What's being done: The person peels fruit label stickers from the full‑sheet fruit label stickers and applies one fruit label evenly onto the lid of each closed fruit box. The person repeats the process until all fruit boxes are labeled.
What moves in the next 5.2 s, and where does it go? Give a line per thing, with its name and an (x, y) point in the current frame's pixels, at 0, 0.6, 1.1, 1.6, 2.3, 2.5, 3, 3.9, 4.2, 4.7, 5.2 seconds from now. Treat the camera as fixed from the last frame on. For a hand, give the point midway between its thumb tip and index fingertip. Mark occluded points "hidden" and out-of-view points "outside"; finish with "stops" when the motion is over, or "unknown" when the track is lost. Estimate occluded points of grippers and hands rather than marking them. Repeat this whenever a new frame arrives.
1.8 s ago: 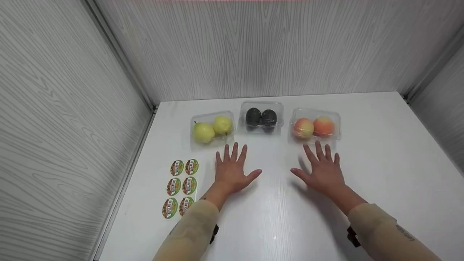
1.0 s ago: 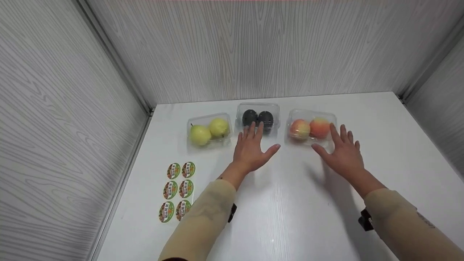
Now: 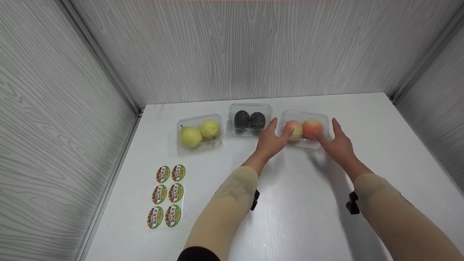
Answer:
clear plastic box of peaches: (304, 129) (304, 128) (304, 128) (303, 130) (297, 142) (295, 145) (287, 151) (280, 152) (272, 154) (264, 156) (262, 157)
left hand: (280, 120) (285, 123) (286, 125) (289, 130) (279, 142) (276, 145) (269, 154) (261, 154) (255, 157) (246, 161) (244, 161)
right hand: (322, 122) (319, 126) (318, 127) (318, 130) (313, 142) (310, 145) (303, 151) (294, 154) (288, 156) (279, 158) (277, 158)

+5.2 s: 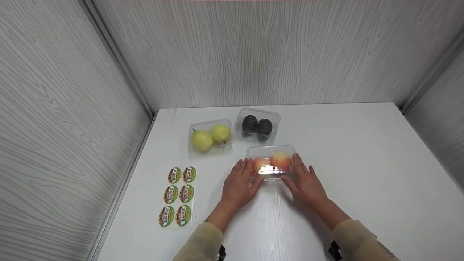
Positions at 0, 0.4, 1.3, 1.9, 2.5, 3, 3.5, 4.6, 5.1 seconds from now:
left hand: (253, 165) (253, 166) (227, 157) (170, 158) (166, 166) (169, 168) (174, 168) (180, 166) (172, 162)
right hand: (286, 163) (285, 164) (280, 162) (219, 173) (188, 183) (187, 187) (190, 189) (197, 191) (198, 192)

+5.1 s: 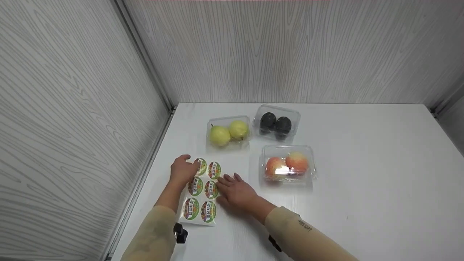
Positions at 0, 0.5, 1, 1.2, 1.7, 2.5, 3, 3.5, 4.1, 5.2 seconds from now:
sheet of fruit label stickers: (203, 188) (204, 188) (208, 190) (211, 190) (219, 173) (240, 179) (247, 180) (251, 179) (253, 178) (251, 183)
oval fruit label sticker: (200, 167) (202, 166) (206, 167) (210, 166) (220, 149) hidden hidden hidden hidden (266, 161)
left hand: (190, 156) (194, 156) (201, 155) (205, 153) (216, 137) (250, 145) (256, 150) (262, 152) (264, 153) (259, 155)
right hand: (214, 186) (215, 187) (218, 187) (222, 184) (240, 163) (253, 146) (259, 149) (264, 151) (265, 152) (267, 155)

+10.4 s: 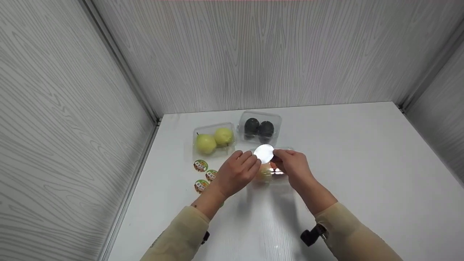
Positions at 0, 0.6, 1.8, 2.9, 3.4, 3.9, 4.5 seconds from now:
oval fruit label sticker: (264, 154) (265, 153) (271, 149) (276, 147) (277, 151) (277, 155) (276, 158)
left hand: (253, 157) (254, 156) (259, 148) (263, 145) (264, 146) (263, 150) (262, 152)
right hand: (270, 149) (271, 147) (279, 142) (283, 144) (285, 148) (285, 152) (283, 155)

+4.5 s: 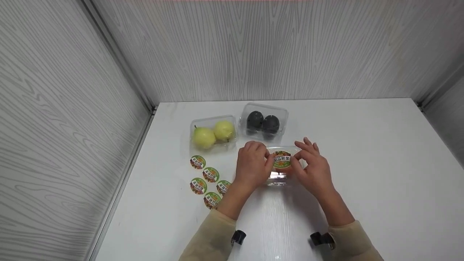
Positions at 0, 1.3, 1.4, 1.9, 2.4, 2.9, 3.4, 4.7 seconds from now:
right hand: (290, 156) (290, 156) (290, 156) (290, 158) (289, 158) (288, 158) (289, 158) (284, 145)

